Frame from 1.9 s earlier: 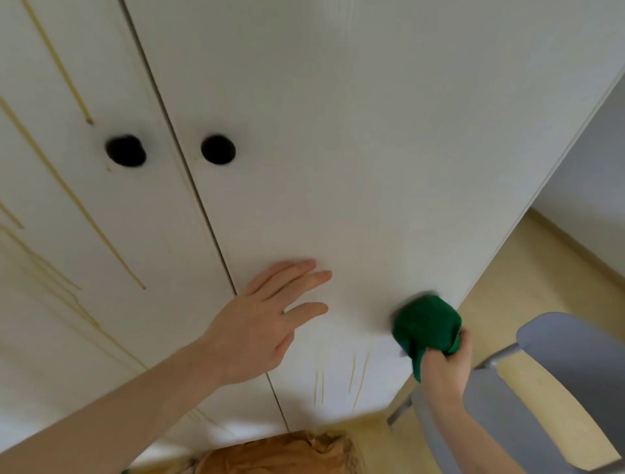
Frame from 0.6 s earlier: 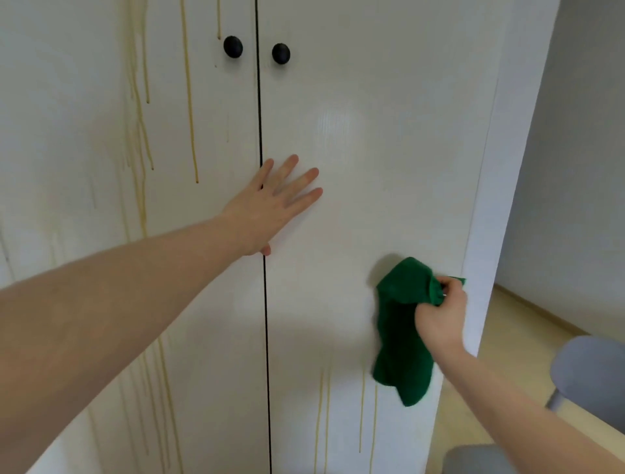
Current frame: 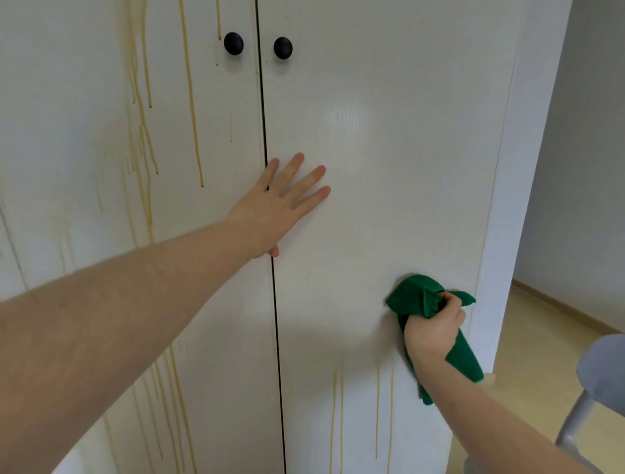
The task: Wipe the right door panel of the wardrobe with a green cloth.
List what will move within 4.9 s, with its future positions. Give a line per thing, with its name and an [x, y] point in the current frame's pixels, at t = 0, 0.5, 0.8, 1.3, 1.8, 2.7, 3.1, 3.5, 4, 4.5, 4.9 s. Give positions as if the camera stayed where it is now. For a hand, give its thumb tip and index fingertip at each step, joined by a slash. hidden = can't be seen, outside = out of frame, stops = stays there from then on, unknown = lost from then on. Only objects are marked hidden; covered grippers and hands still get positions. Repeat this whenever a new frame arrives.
green cloth: [422, 308] [335, 339] [404, 338] [445, 303] [334, 319] [464, 330] [412, 351] [305, 358] [421, 365] [423, 363] [330, 395]
right hand: [421, 317]/[434, 302] [347, 332]/[351, 315] [433, 312]/[439, 295] [445, 314]/[458, 298] [329, 329]/[343, 318] [472, 345]/[477, 327] [402, 348]/[418, 347] [309, 350]/[315, 343] [435, 342]/[440, 339] [418, 368]/[424, 360] [334, 381]/[341, 373]

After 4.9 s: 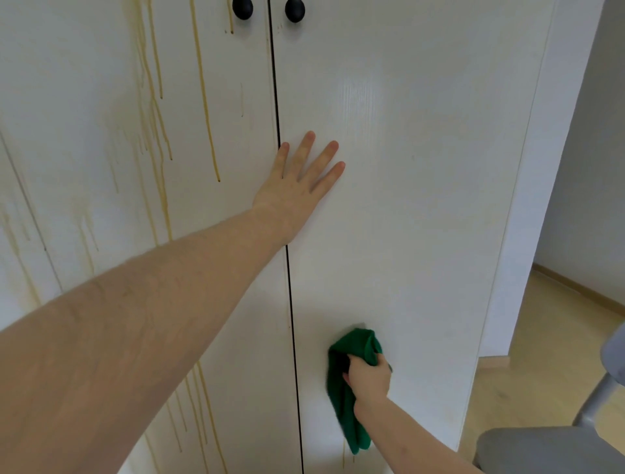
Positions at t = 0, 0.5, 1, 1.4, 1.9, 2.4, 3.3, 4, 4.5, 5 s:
green cloth: [345, 371] [382, 397] [439, 380] [421, 388] [313, 398] [376, 400] [354, 425] [380, 422] [403, 400] [327, 395]
left hand: [285, 210]/[336, 157] [316, 264]/[342, 219] [335, 259]/[351, 223] stops
right hand: [348, 358]/[355, 351] [397, 370]/[398, 366] [440, 379]/[443, 366] [405, 379]/[420, 376] [296, 392]/[300, 374] [387, 388]/[393, 376] [348, 428]/[365, 422] [394, 407]/[398, 394] [396, 398]/[403, 391] [313, 398]/[317, 387]

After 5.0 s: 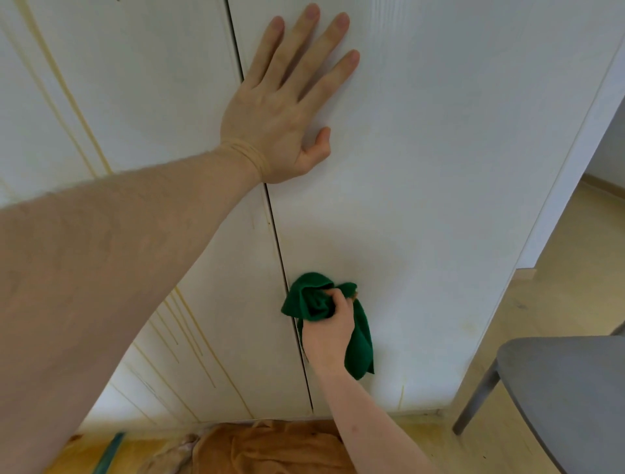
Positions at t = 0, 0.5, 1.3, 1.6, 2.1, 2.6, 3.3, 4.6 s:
green cloth: [322, 305] [304, 255] [373, 297] [489, 288] [442, 303] [317, 317] [477, 324] [314, 368]
right hand: [305, 307]/[310, 296] [270, 265]/[288, 207] [370, 309]/[375, 273] [471, 303]/[494, 266] [419, 294]/[434, 278] [301, 317]/[333, 300] [491, 322]/[507, 313] [330, 357]/[334, 346]

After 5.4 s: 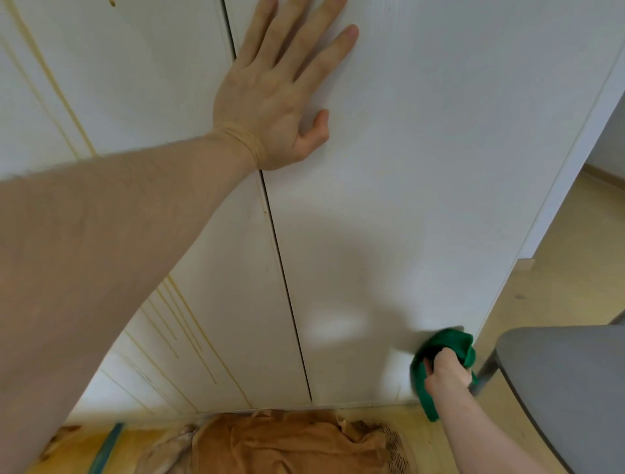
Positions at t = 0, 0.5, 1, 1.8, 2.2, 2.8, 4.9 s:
green cloth: [437, 357] [328, 365] [311, 370] [456, 362] [426, 366] [317, 383] hidden
left hand: [322, 101]/[342, 18] [322, 101]/[338, 17] [321, 104]/[343, 19] [366, 204]/[401, 165] [370, 201]/[400, 162] stops
right hand: [439, 357]/[455, 357] [327, 368]/[340, 363] [325, 360]/[333, 356] [478, 353]/[484, 358] [421, 363]/[431, 371] [318, 376]/[321, 373] unknown

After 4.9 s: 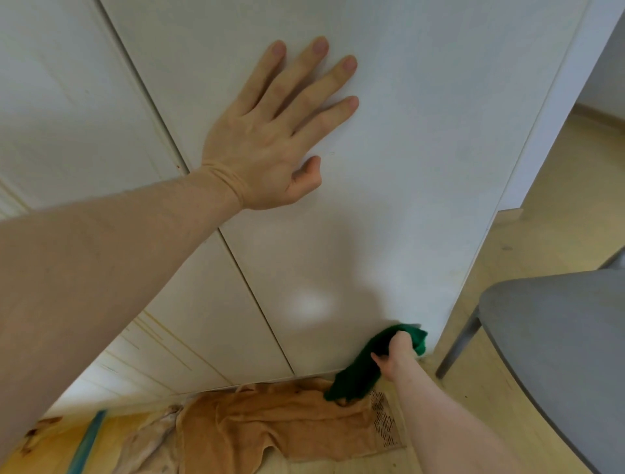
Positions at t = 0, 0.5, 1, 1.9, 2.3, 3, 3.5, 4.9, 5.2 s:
green cloth: hidden hidden [335, 356] [381, 332] [407, 319] [422, 254] [300, 303] [405, 96] outside
left hand: [313, 139]/[342, 75] [312, 139]/[342, 75] [310, 138]/[341, 76] [315, 140]/[341, 77] [314, 140]/[342, 78] [311, 140]/[342, 78] [310, 140]/[341, 79] outside unknown

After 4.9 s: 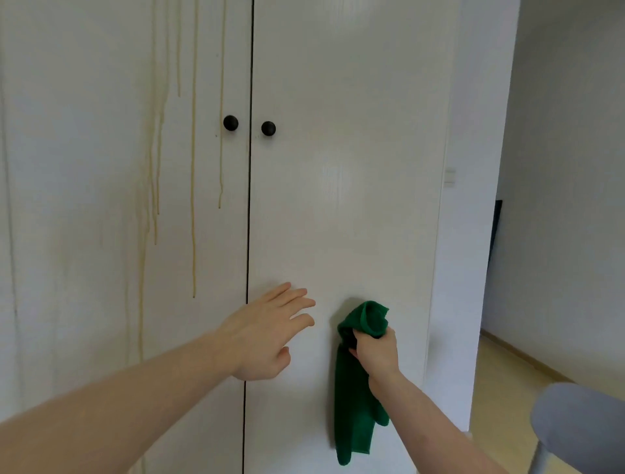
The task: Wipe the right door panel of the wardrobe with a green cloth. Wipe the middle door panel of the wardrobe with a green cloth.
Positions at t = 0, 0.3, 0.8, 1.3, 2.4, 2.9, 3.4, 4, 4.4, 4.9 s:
green cloth: [357, 376] [341, 320] [255, 339] [217, 249] outside outside outside outside outside outside
left hand: [293, 341]/[316, 312] [264, 290]/[286, 264] [207, 341]/[220, 298] [201, 251]/[206, 252] outside unknown
right hand: [354, 332]/[358, 327] [339, 272]/[342, 261] [269, 298]/[261, 306] [217, 214]/[220, 238] outside outside outside outside outside outside

